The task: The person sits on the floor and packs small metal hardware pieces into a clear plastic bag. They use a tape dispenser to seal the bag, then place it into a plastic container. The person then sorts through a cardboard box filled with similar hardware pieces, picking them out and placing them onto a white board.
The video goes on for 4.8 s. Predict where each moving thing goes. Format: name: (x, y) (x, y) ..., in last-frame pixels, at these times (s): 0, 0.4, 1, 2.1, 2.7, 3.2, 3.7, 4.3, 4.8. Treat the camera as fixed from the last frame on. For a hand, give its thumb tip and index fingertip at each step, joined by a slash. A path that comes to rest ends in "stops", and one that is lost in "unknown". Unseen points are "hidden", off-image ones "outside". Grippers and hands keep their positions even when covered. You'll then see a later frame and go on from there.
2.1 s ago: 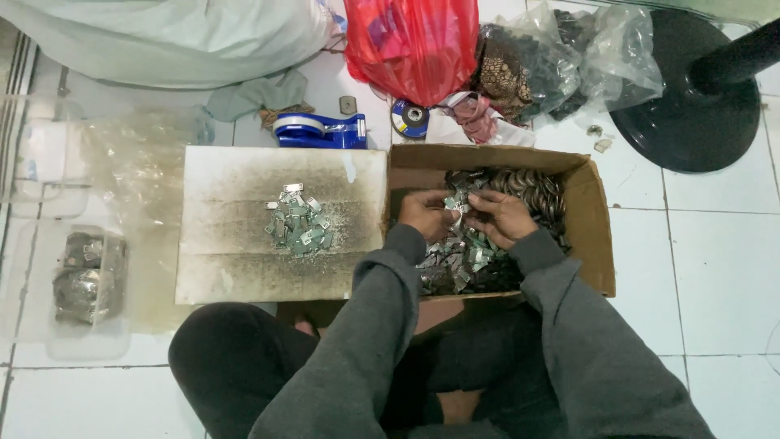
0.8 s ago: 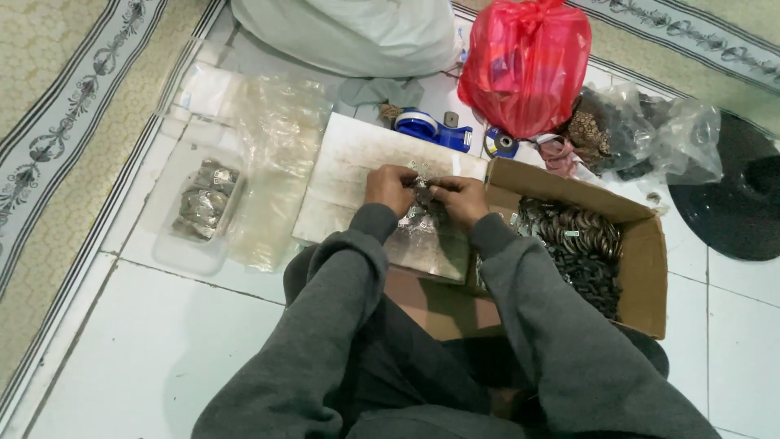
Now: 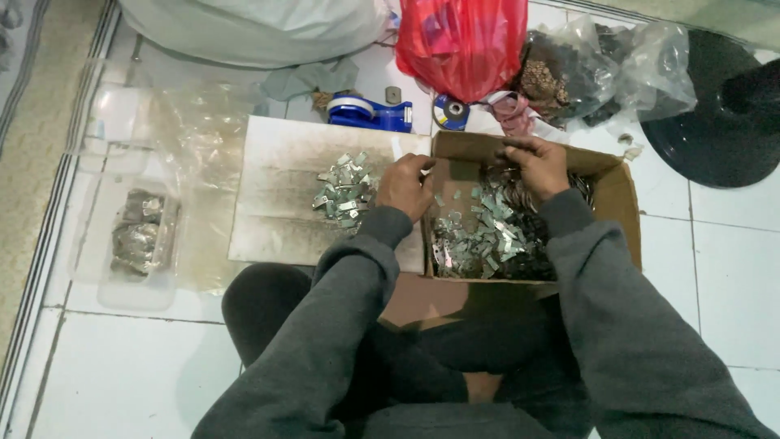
handful of small metal plates: hidden hidden hidden (489, 188) (498, 184) (498, 191) (499, 191) (507, 189) (468, 171)
left hand: (427, 174)/(433, 163) (476, 204)/(471, 183) (465, 198)/(461, 183) (486, 189)/(479, 175) (486, 163)/(497, 166) (492, 172)/(493, 171) (495, 176)/(495, 173) (497, 176)/(499, 175) (460, 160)/(460, 155)
right hand: (503, 149)/(503, 138) (515, 192)/(517, 179) (481, 217)/(481, 176) (506, 192)/(509, 181) (515, 188)/(504, 180) (515, 194)/(503, 179) (513, 193)/(505, 182) (525, 185)/(514, 175) (482, 169)/(480, 157)

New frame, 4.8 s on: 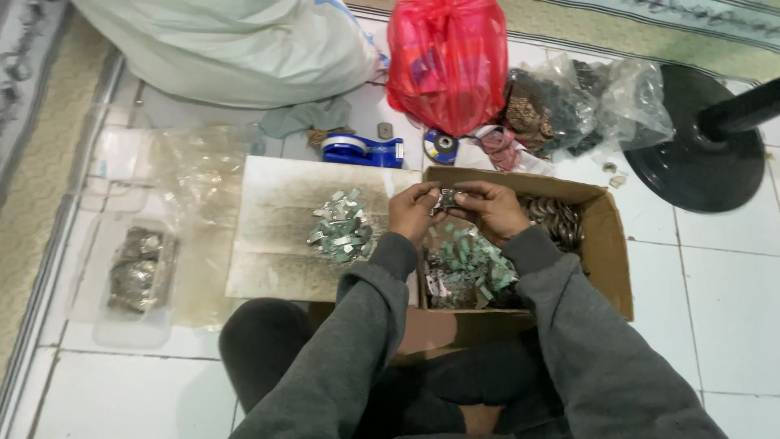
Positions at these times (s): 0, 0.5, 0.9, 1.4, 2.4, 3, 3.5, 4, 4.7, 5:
handful of small metal plates: (445, 199) (358, 203) (345, 205) (343, 201) hidden hidden hidden hidden hidden hidden
handful of small metal plates: hidden hidden hidden hidden hidden hidden (473, 223) (487, 215) (497, 216) (494, 217)
left hand: (437, 189)/(438, 184) (347, 194)/(346, 181) (327, 203)/(337, 181) (329, 202)/(328, 183) (464, 236)/(449, 215) (454, 228)/(451, 218) (464, 236)/(460, 228) (486, 217)/(483, 211) (501, 214)/(488, 210) (493, 216)/(485, 208)
right hand: (458, 198)/(457, 186) (363, 202)/(361, 188) (357, 203)/(345, 188) (369, 198)/(356, 183) (478, 224)/(479, 198) (477, 224)/(468, 207) (478, 224)/(477, 218) (500, 212)/(503, 208) (503, 215)/(499, 204) (502, 217)/(498, 203)

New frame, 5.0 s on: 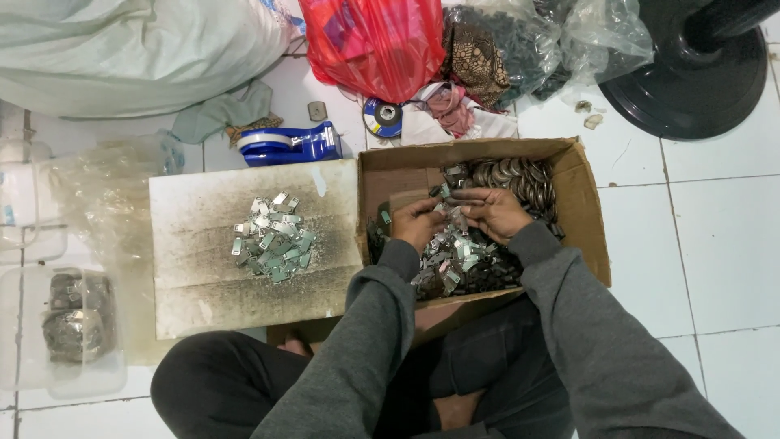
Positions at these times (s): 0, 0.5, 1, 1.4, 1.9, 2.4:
handful of small metal plates: (450, 211) (443, 204) (377, 208) (300, 225) hidden hidden
pile of small silver metal plates: (274, 238) (274, 238) (274, 238) (274, 238) (268, 253) (262, 243)
left hand: (447, 210)/(439, 200) (431, 194)/(430, 194) (364, 207)/(366, 198) (283, 221)/(290, 212) (262, 322)/(220, 213) (278, 276)/(241, 195)
right hand: (457, 210)/(453, 193) (461, 202)/(454, 184) (389, 205)/(381, 184) (306, 224)/(291, 210) (295, 284)/(274, 206) (266, 292)/(244, 209)

